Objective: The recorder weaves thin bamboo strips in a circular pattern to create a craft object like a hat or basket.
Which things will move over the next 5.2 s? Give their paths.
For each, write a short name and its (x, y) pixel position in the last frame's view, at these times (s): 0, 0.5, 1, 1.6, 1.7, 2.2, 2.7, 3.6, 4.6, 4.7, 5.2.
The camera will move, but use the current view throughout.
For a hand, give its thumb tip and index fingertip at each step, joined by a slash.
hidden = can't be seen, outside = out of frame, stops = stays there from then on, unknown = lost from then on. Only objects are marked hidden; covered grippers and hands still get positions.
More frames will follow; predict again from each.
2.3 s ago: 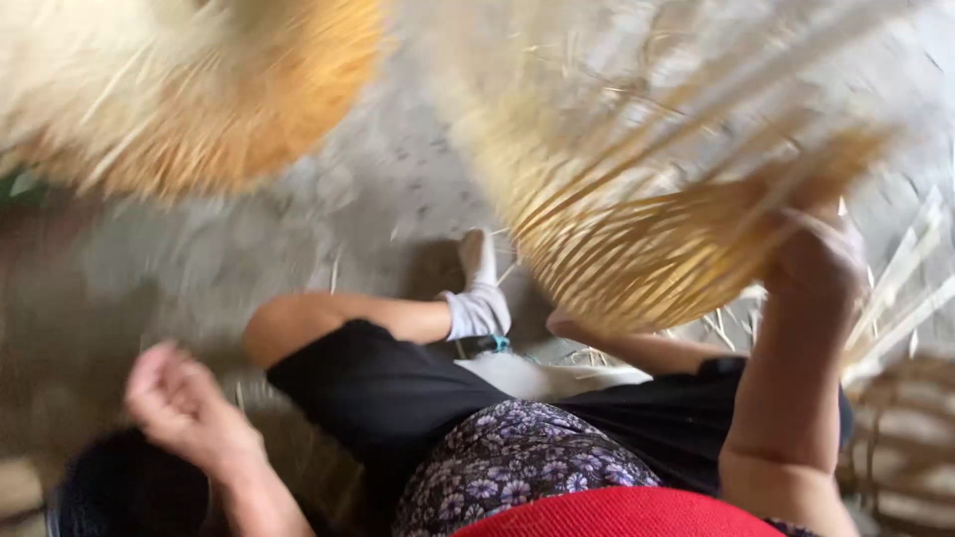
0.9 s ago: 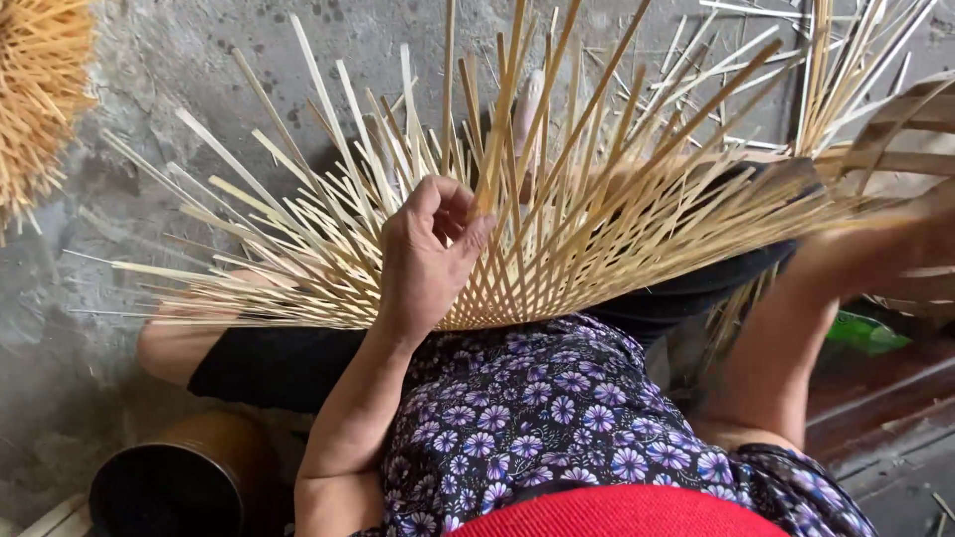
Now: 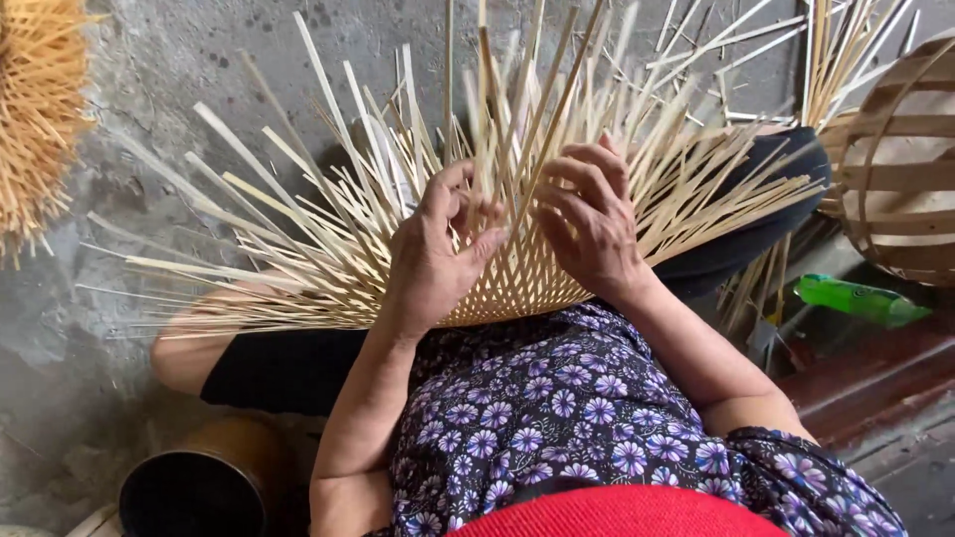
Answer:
left hand: (503, 222)/(477, 178) (512, 235)/(491, 217) (515, 240)/(514, 236) (513, 237)/(501, 232) (506, 236)/(495, 231) (512, 253)/(507, 243) (513, 244)/(526, 245) (523, 254)/(530, 257) (508, 251)/(500, 241) (509, 256)/(505, 245) (480, 262)/(470, 233)
right hand: (533, 210)/(536, 195) (527, 234)/(543, 220) (524, 216)/(527, 201) (526, 209)/(531, 187) (530, 191)/(535, 172) (532, 180)/(587, 83) (519, 209)/(516, 195) (512, 237)/(505, 221) (530, 181)/(547, 173) (532, 181)/(551, 174) (535, 177)/(558, 180)

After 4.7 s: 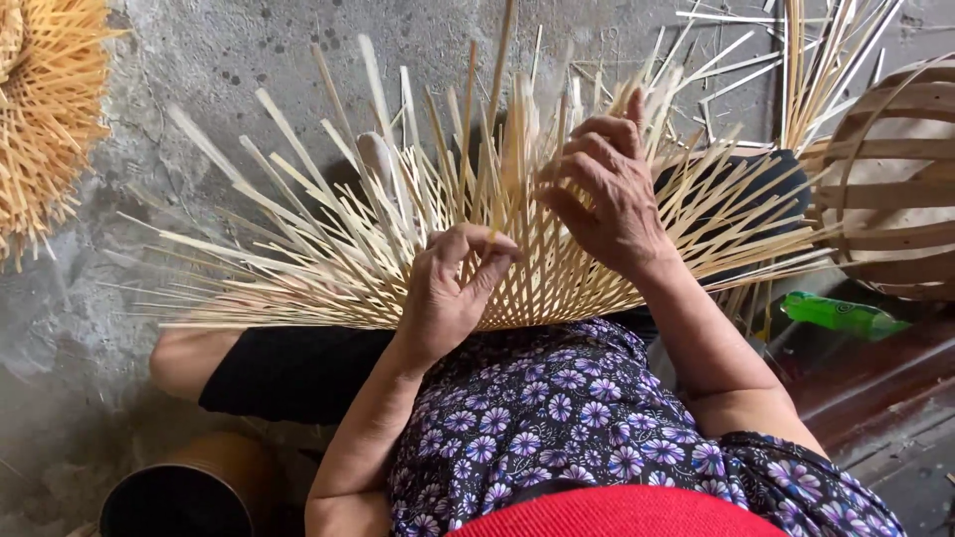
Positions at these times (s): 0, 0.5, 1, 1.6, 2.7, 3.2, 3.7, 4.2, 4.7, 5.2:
partly woven bamboo basket: (507, 257) (503, 253) (482, 276) (494, 262) (510, 263) (512, 266) (509, 267) (508, 269) (507, 265) (500, 267)
left hand: (513, 260)/(509, 249) (484, 266)/(474, 237) (477, 349)/(432, 313) (473, 245)/(445, 233) (511, 259)/(483, 197) (499, 249)/(490, 228) (506, 250)/(500, 236) (508, 265)/(503, 244) (523, 268)/(515, 248) (519, 260)/(511, 251)
right hand: (535, 187)/(554, 181) (540, 183)/(562, 186) (580, 197)/(594, 212) (533, 156)/(567, 169) (520, 178)/(548, 179) (515, 209)/(527, 193) (522, 209)/(538, 198) (527, 208)/(527, 191) (534, 194)/(541, 186) (528, 217)/(545, 202)

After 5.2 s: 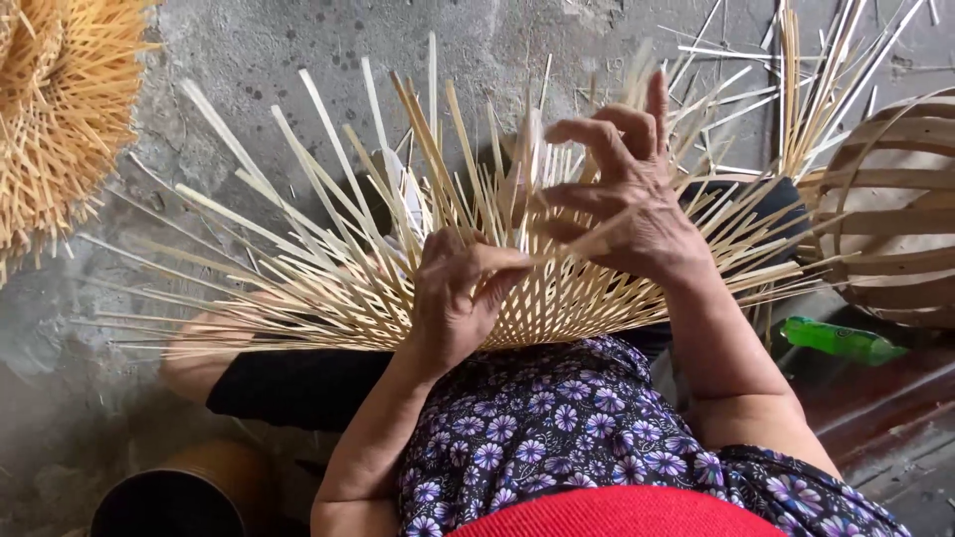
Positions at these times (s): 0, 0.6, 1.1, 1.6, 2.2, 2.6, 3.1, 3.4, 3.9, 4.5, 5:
left hand: (526, 270)/(519, 260) (525, 265)/(518, 246) (517, 269)/(513, 249) (523, 268)/(518, 262) (521, 281)/(506, 247) (515, 247)/(497, 246) (524, 253)/(509, 245) (522, 249)/(508, 251) (517, 259)/(508, 258) (517, 251)/(512, 248) (510, 247)/(501, 247)
right hand: (537, 228)/(554, 214) (537, 228)/(546, 217) (549, 196)/(563, 203) (608, 207)/(563, 184) (546, 188)/(556, 175) (540, 195)/(532, 140) (563, 227)/(538, 214) (525, 216)/(537, 194) (547, 181)/(566, 153) (523, 222)/(543, 203) (519, 189)/(544, 176)

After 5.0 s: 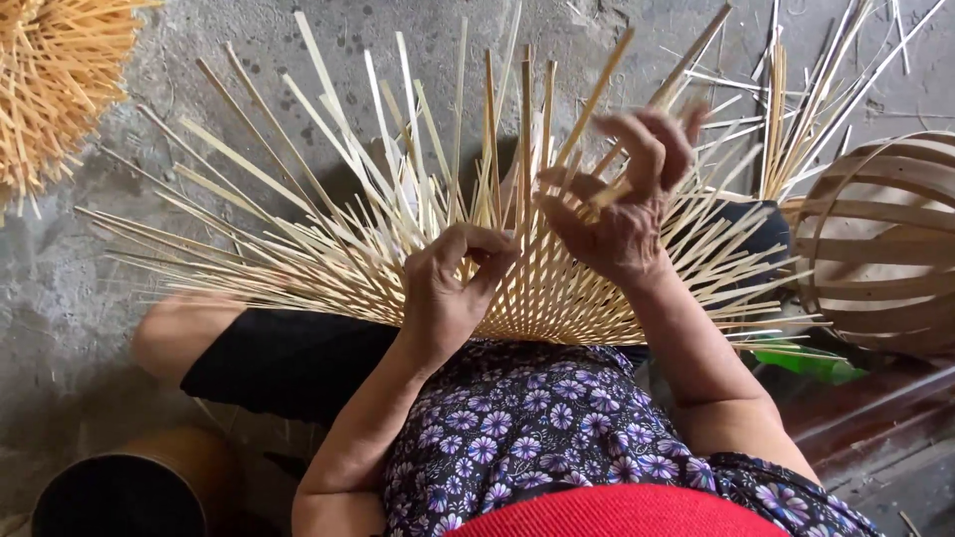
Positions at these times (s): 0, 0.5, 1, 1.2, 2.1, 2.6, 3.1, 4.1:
partly woven bamboo basket: (515, 273) (509, 269) (500, 271) (511, 254) (501, 281) (510, 278) stops
left hand: (511, 250)/(503, 249) (511, 262)/(499, 253) (419, 240)/(402, 200) (449, 251)/(436, 212) (482, 260)/(461, 255) (518, 267)/(516, 257) (521, 266)/(517, 265) (514, 226)/(500, 238)
right hand: (527, 192)/(552, 182) (604, 159)/(580, 149) (549, 179)/(560, 190) (604, 190)/(607, 188) (526, 181)/(533, 174) (529, 203)/(526, 150) (522, 216)/(527, 195) (528, 202)/(543, 187)

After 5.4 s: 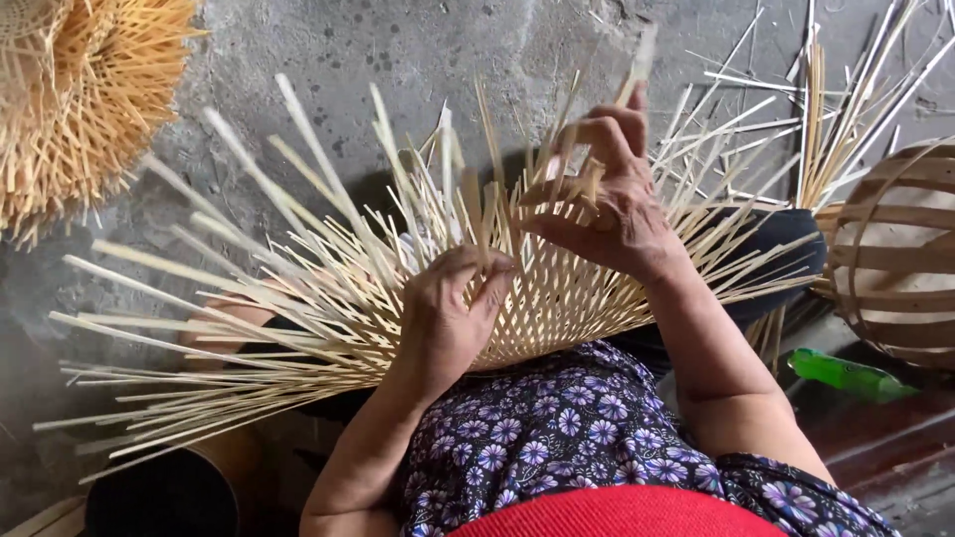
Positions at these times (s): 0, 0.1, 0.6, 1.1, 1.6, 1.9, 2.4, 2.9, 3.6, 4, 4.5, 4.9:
left hand: (506, 270)/(491, 263) (511, 279)/(502, 266) (507, 283)/(509, 285) (528, 289)/(524, 292) (511, 276)/(493, 274) (508, 282)/(498, 262) (471, 283)/(452, 247) (466, 263)/(459, 260) (476, 270)/(460, 233) (487, 271)/(482, 266) (508, 263)/(524, 270) (513, 266)/(505, 261)
right hand: (514, 226)/(528, 211) (517, 227)/(544, 209) (529, 210)/(543, 197) (513, 237)/(529, 201) (524, 239)/(521, 215) (520, 208)/(555, 186) (571, 195)/(579, 193) (531, 182)/(546, 181) (519, 199)/(530, 192) (520, 190)/(522, 175) (515, 206)/(504, 169) (537, 248)/(536, 235)

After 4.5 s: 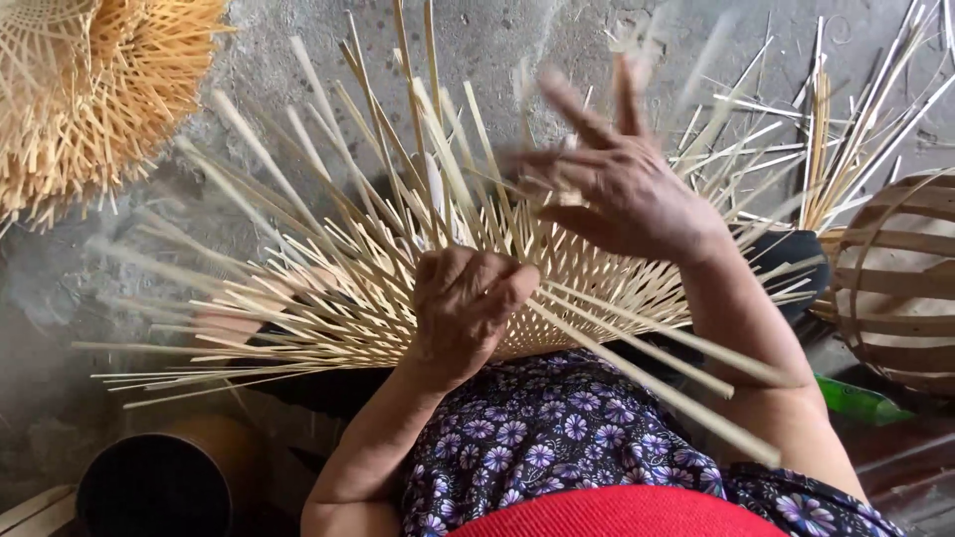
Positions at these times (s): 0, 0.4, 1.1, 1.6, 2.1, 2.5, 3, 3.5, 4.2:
left hand: (519, 265)/(536, 271) (523, 268)/(516, 262) (511, 269)/(475, 275) (522, 267)/(518, 246) (520, 262)/(515, 261) (505, 271)/(499, 257) (516, 280)/(509, 273) (530, 284)/(535, 283) (498, 259)/(482, 239)
right hand: (529, 209)/(520, 173) (549, 250)/(549, 237) (516, 218)/(582, 195) (520, 252)/(523, 233) (547, 231)/(570, 233) (549, 202)/(561, 192) (528, 212)/(526, 185) (514, 221)/(533, 211) (525, 224)/(520, 221)

